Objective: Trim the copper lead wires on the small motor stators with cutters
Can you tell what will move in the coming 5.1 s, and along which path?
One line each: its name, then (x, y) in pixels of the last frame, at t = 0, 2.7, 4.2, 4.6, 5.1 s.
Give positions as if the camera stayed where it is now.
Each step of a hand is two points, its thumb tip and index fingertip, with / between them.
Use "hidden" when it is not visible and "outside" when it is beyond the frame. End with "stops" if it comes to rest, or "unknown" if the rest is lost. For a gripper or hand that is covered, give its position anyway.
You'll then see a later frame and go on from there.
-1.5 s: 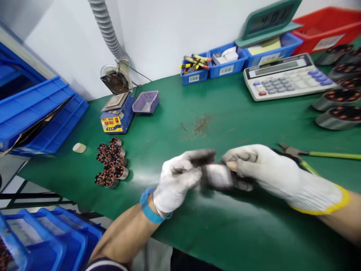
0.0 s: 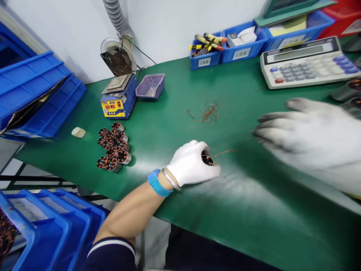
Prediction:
small copper-wound motor stator: (207, 159) (206, 162) (216, 156) (213, 151) (232, 169)
green-handled wire cutters: hidden (256, 165) (319, 161) stops
left hand: (218, 167)/(209, 160) (213, 173)/(218, 146) (222, 166)/(207, 120) (219, 159)/(202, 117) (231, 173)/(224, 128)
right hand: (249, 136)/(251, 144) (262, 175)/(255, 156) unknown

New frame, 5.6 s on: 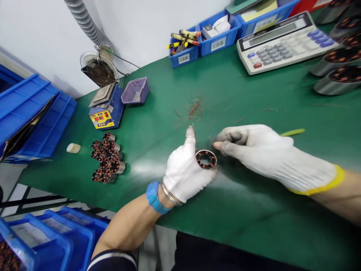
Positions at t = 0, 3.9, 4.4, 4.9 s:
small copper-wound motor stator: (206, 160) (208, 166) stops
left hand: (217, 165)/(188, 127) (211, 151)/(207, 135) (208, 154)/(203, 133) (190, 140)/(180, 123)

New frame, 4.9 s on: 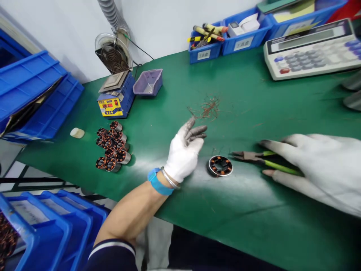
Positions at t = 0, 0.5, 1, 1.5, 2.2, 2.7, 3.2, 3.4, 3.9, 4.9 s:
small copper-wound motor stator: (220, 166) (274, 157) outside hidden hidden hidden hidden hidden hidden hidden
left hand: (206, 137)/(195, 119) (202, 127)/(185, 115) (204, 129)/(187, 118) (209, 133)/(191, 120) (211, 135)/(195, 124) (212, 142)/(203, 129) (213, 145)/(208, 132) (213, 146)/(209, 133) (214, 150)/(211, 133) (219, 154)/(215, 137)

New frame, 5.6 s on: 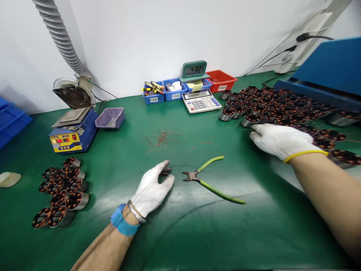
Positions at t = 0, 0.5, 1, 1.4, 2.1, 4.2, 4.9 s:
green-handled wire cutters: (202, 176) (202, 176) (202, 176) (202, 176) (182, 192) (243, 159) (243, 159)
left hand: (170, 177)/(168, 163) (172, 179)/(171, 163) (174, 179)/(172, 164) (174, 179)/(171, 163) (203, 209)/(176, 203) (194, 200)/(163, 156) (190, 193)/(167, 154)

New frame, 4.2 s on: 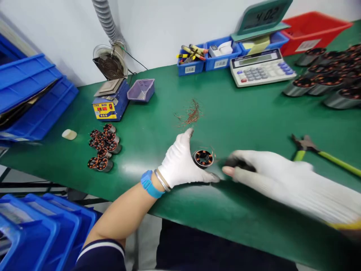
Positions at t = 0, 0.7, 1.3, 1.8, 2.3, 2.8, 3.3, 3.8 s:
left hand: (222, 179)/(193, 131) (218, 172)/(197, 131) (217, 167)/(201, 136) (214, 165)/(193, 129) (211, 173)/(207, 141) (208, 166)/(210, 161) (206, 165)/(208, 160) (210, 166)/(209, 164)
right hand: (216, 164)/(226, 170) (212, 158)/(213, 154) (229, 154)/(238, 160) (214, 154)/(213, 159) (212, 169)/(210, 154) (227, 163)/(228, 170) (212, 161)/(222, 171) (212, 163)/(220, 170)

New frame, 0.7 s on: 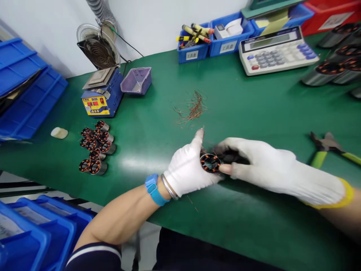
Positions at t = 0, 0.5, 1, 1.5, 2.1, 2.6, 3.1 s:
left hand: (225, 176)/(201, 128) (223, 170)/(205, 134) (220, 168)/(195, 126) (217, 178)/(212, 141) (214, 169)/(215, 163) (211, 168)/(213, 162) (215, 169)/(214, 166)
right hand: (217, 160)/(218, 154) (237, 155)/(246, 161) (220, 155)/(219, 160) (217, 172)/(214, 154) (235, 165)/(236, 172) (217, 163)/(229, 174) (219, 168)/(227, 174)

